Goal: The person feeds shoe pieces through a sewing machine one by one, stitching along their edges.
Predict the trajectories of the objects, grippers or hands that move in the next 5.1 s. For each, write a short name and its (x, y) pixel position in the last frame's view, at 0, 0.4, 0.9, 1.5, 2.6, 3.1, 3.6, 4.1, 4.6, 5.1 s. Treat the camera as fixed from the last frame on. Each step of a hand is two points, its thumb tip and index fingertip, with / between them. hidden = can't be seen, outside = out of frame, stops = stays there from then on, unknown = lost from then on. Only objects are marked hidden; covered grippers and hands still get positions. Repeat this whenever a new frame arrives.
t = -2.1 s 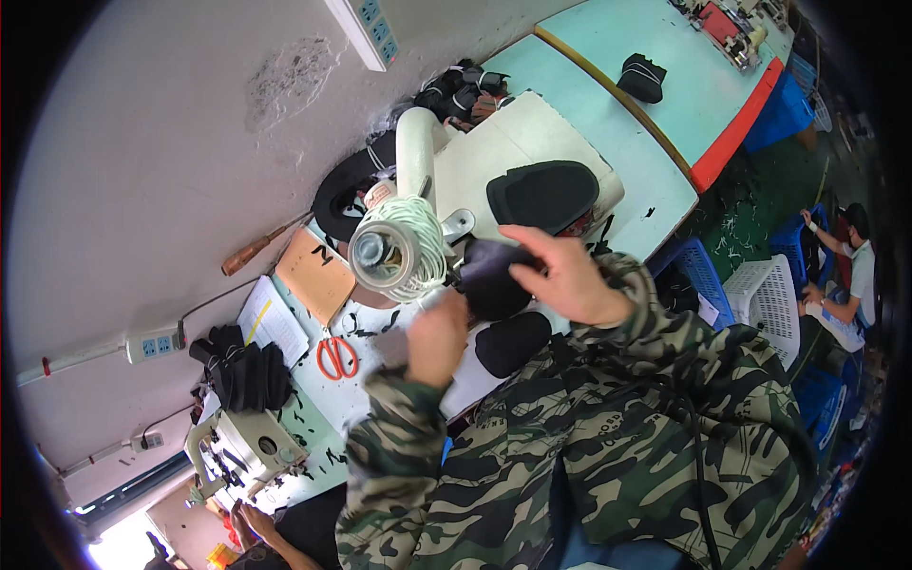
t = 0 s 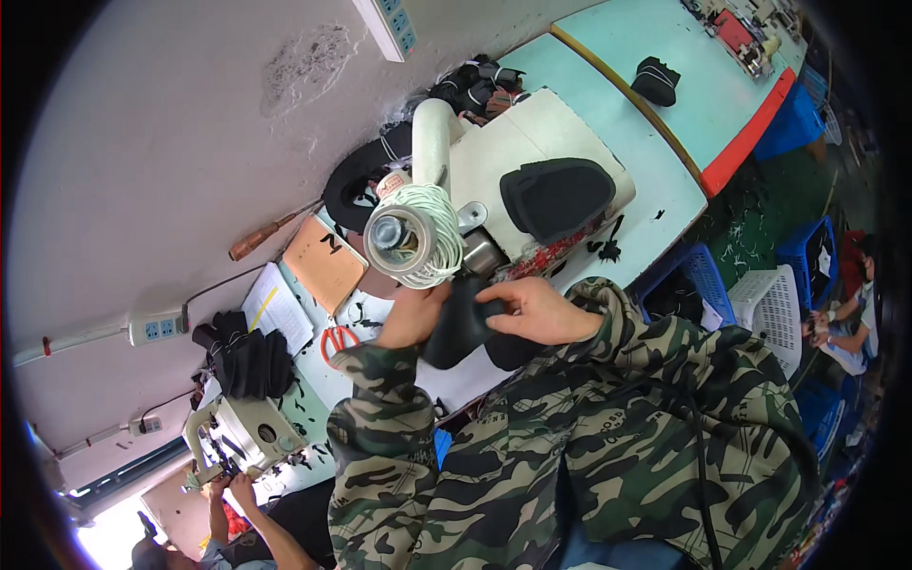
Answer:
black shoe piece: (457, 325) (555, 201) (566, 196) (566, 196) hidden hidden hidden hidden hidden hidden
black shoe piece: (513, 349) (520, 337) (486, 314) (488, 316) (553, 209) (566, 193) stops
black shoe piece: hidden hidden (516, 347) (516, 347) (516, 347) (518, 339) (483, 312) (495, 308) (491, 313) (454, 327)
left hand: (447, 284)/(447, 291) (498, 342)/(491, 338) (453, 297)/(455, 301) (449, 310)/(457, 326) (488, 323)/(481, 318) (504, 346)/(499, 333) (451, 286)/(452, 295) (450, 306)/(465, 317) (454, 274)/(458, 289) (440, 297)/(443, 303)
right hand: (498, 323)/(485, 296) (557, 244)/(549, 231) (508, 302)/(497, 292) (509, 314)/(493, 297) (571, 234)/(562, 204) (534, 336)/(521, 332) (496, 294)/(484, 284) (516, 300)/(501, 283) (506, 305)/(496, 291) (496, 331)/(484, 308)

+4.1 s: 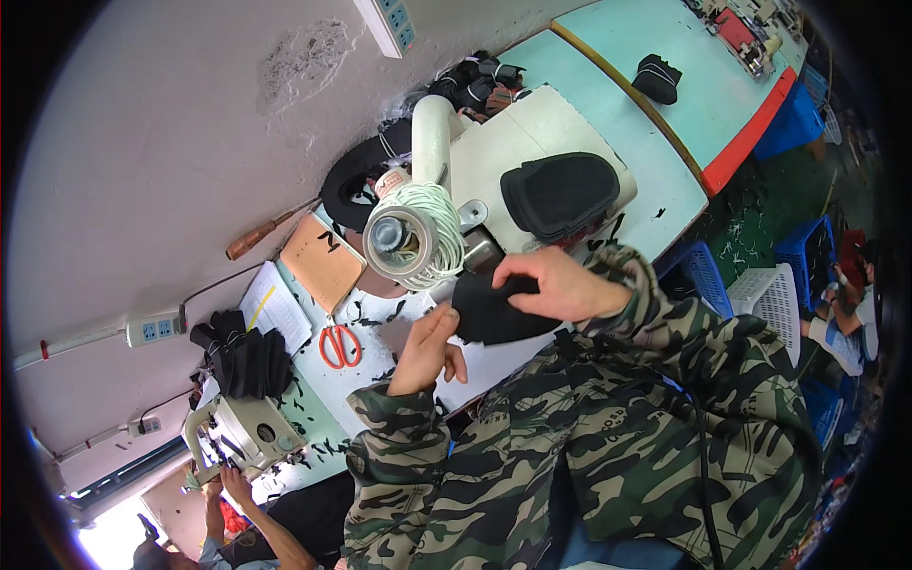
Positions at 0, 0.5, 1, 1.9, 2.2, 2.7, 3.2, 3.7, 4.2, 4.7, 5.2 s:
black shoe piece: (497, 308) (493, 313) (455, 326) hidden hidden hidden hidden hidden hidden hidden hidden
stack of black shoe pieces: (559, 195) (559, 195) (559, 195) (534, 208) (505, 243) (517, 270) (502, 432) (469, 395) (499, 356) (514, 380) (477, 482)
thin white band: hidden hidden hidden hidden hidden hidden hidden hidden (535, 352) (505, 353) (482, 474)
left hand: (450, 305)/(465, 316) (453, 273)/(458, 288) (439, 296)/(443, 302) (557, 308)/(549, 298) (559, 265)/(519, 255) (510, 307)/(498, 282) (369, 311)/(364, 303) (458, 374)/(454, 355) (533, 422)/(544, 385) (496, 371)/(475, 384) (522, 461)/(519, 462)
right hand: (517, 299)/(502, 282) (506, 303)/(497, 290) (497, 330)/(484, 307) (536, 195)/(531, 172) (516, 260)/(514, 229) (556, 261)/(535, 243) (528, 418)/(508, 388) (477, 393)/(466, 367) (514, 355)/(511, 330) (519, 358)/(502, 348) (517, 387)/(493, 373)

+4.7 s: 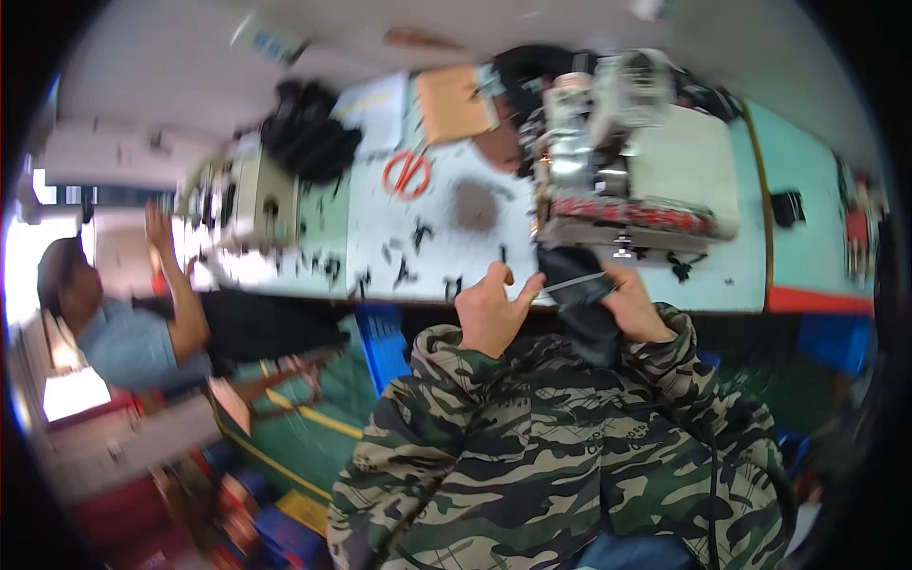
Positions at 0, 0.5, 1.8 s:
stack of black shoe pieces: (581, 302) (426, 385) hidden
thin white band: (573, 282) (422, 387) hidden
left hand: (555, 291)/(528, 289) (466, 400)/(461, 399) (265, 171)/(292, 191)
right hand: (582, 294)/(572, 278) (552, 319)/(539, 295) (333, 148)/(346, 119)

